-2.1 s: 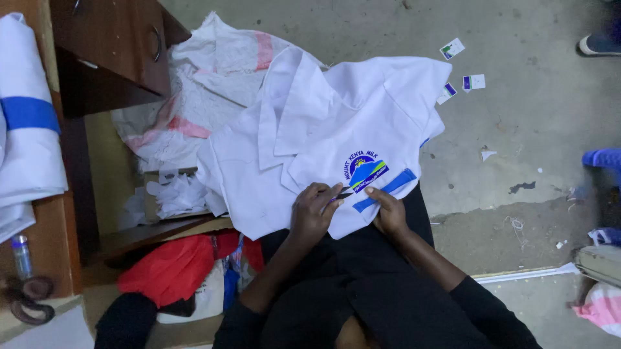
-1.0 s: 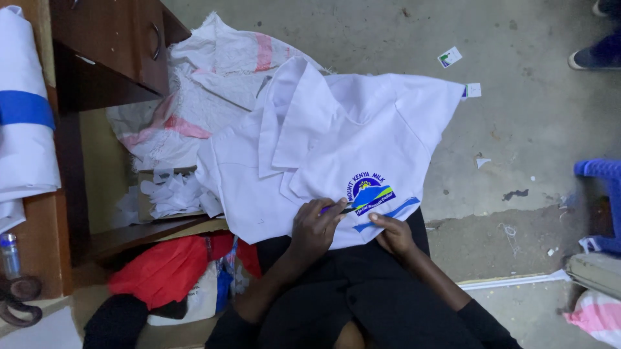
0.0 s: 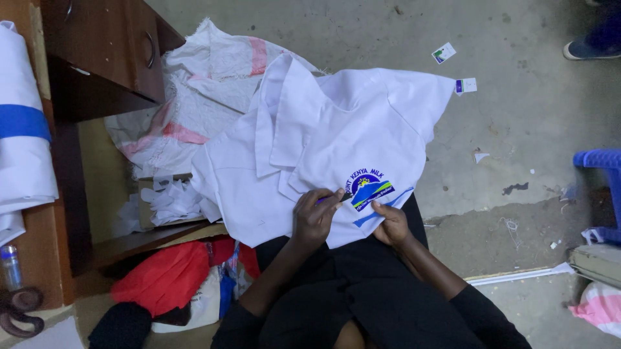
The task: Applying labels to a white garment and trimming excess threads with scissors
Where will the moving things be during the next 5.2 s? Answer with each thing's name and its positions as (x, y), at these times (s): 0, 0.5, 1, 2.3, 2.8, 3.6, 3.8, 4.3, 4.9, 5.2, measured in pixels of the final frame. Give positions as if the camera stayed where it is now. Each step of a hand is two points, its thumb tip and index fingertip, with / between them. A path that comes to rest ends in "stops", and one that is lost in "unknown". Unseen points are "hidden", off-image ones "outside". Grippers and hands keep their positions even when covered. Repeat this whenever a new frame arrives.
white shirt with embroidered logo: (323, 151) (324, 151) (323, 152) (323, 153) (324, 153) (316, 155) (311, 158) (316, 156) stops
small purple thread snips: (335, 200) (335, 199) (338, 200) (339, 185) (344, 177) (344, 203) (346, 204) (340, 184) (325, 195) (323, 193)
left hand: (339, 202)/(344, 192) (339, 203)/(344, 192) (341, 202)/(345, 190) (342, 189)/(347, 179) (347, 181)/(351, 170) (346, 208)/(355, 196) (348, 212)/(357, 198) (340, 189)/(345, 171) (328, 200)/(334, 187) (325, 199)/(332, 184)
right hand: (376, 201)/(365, 183) (376, 200)/(364, 184) (374, 208)/(365, 185) (386, 207)/(368, 184) (384, 208)/(368, 182) (442, 163)/(455, 167) (358, 161)/(372, 158) (391, 163)/(356, 173) (385, 197)/(364, 184) (383, 199)/(361, 187)

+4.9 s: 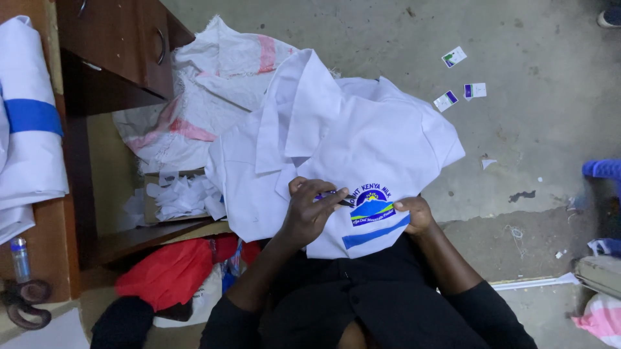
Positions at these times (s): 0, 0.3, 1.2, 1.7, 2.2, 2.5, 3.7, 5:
small purple thread snips: (337, 200) (334, 198) (337, 195) (339, 196) (348, 214) stops
left hand: (339, 204)/(346, 192) (336, 204)/(344, 188) (339, 202)/(350, 188) (339, 197)/(346, 188) (356, 218)/(350, 199) stops
right hand: (396, 203)/(375, 189) (394, 205)/(372, 192) (392, 212)/(371, 199) (389, 214)/(372, 196) (375, 217)/(379, 195) (372, 217)/(377, 197) (388, 201)/(372, 192) (389, 206)/(370, 197)

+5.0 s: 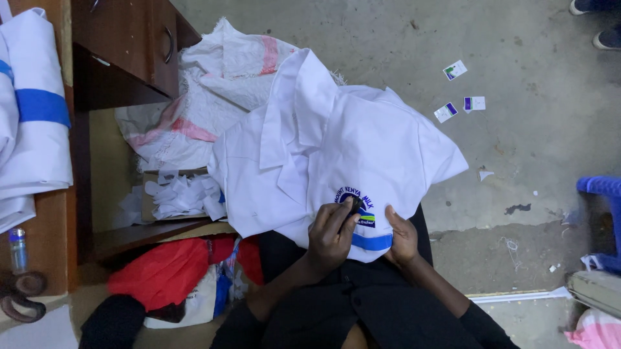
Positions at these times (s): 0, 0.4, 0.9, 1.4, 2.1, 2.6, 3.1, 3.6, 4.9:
small purple thread snips: (352, 208) (351, 210) (351, 210) (355, 213) (356, 211) (355, 209) (354, 207) (355, 208) (299, 176)
left hand: (358, 215)/(352, 198) (355, 213)/(353, 198) (357, 213)/(354, 198) (359, 219)/(359, 201) (358, 216)/(362, 198) (354, 214)/(360, 200) (352, 208)/(357, 203) (358, 214)/(363, 202) (309, 173)/(313, 159)
right hand: (391, 207)/(373, 197) (395, 210)/(379, 196) (393, 210)/(379, 194) (386, 201)/(385, 181) (381, 202)/(384, 183) (384, 202)/(387, 183) (381, 202)/(384, 183) (381, 201)/(384, 181) (377, 202)/(378, 182)

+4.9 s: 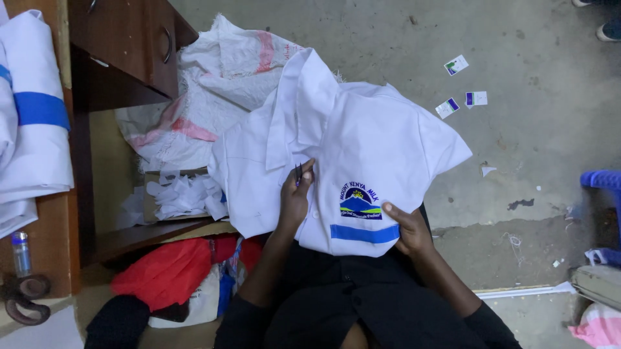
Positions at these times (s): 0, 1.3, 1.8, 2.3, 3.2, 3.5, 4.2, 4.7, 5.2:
white shirt with embroidered logo: (333, 155) (323, 163) (323, 162) (324, 165) (331, 167) stops
small purple thread snips: (299, 175) hidden (354, 227) (350, 223) (345, 216) (344, 216) (345, 210) stops
left hand: (308, 173)/(312, 158) (367, 238)/(373, 232) (362, 224)/(382, 217) (385, 170)/(400, 160) (347, 222)/(350, 200) (347, 222)/(347, 199) (342, 214)/(352, 198) stops
right hand: (378, 202)/(378, 182) (365, 183)/(355, 183) (368, 188)/(359, 178) (357, 223)/(362, 189) (362, 207)/(360, 188) (360, 207)/(362, 184) (362, 208)/(367, 183) stops

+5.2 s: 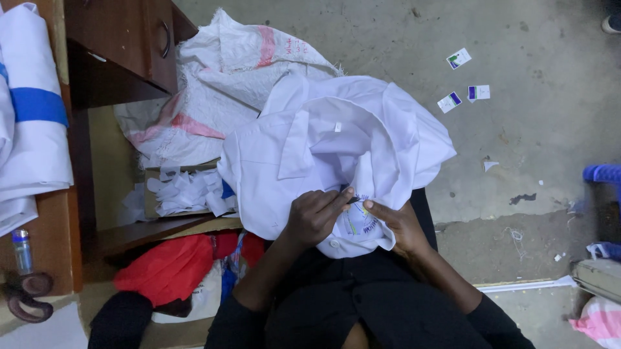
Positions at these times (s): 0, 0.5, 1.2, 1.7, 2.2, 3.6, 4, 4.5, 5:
white shirt with embroidered logo: (331, 161) (331, 161) (331, 161) (332, 161) (331, 159) (343, 160) (349, 159) stops
small purple thread snips: (349, 201) (346, 209) (346, 208) (349, 211) hidden (356, 240) (358, 238) (353, 224) (357, 223)
left hand: (347, 206)/(353, 191) (348, 214)/(351, 192) (345, 211)/(354, 191) (349, 215)/(355, 194) (343, 244)/(341, 224) (361, 247)/(365, 212) (371, 248)/(378, 219) (361, 235)/(365, 206) (364, 231)/(365, 208)
right hand: (363, 203)/(369, 175) (364, 202)/(366, 180) (365, 202)/(365, 180) (365, 202)/(366, 181) (383, 216)/(376, 170) (382, 186)/(377, 189) (364, 191)/(377, 185) (366, 186)/(377, 191) (370, 189)/(380, 195)

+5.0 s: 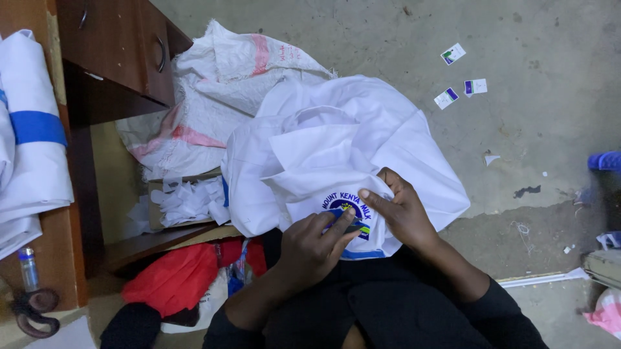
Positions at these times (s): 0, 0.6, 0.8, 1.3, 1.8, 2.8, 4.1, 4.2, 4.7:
small purple thread snips: (347, 226) (347, 226) (348, 227) (347, 226) (345, 225) (350, 219) (334, 222) (331, 226) (340, 224)
left hand: (355, 234)/(354, 211) (355, 234)/(355, 210) (355, 234)/(356, 210) (355, 232)/(358, 210) (353, 234)/(356, 211) (350, 224)/(358, 207) (345, 229)/(346, 202) (344, 232)/(346, 207) (342, 232)/(348, 210)
right hand: (360, 191)/(370, 197) (362, 191)/(369, 197) (361, 190)/(369, 196) (360, 191)/(368, 197) (357, 191)/(367, 199) (356, 192)/(369, 198) (356, 219)/(352, 203) (358, 226)/(353, 209) (360, 229)/(353, 210)

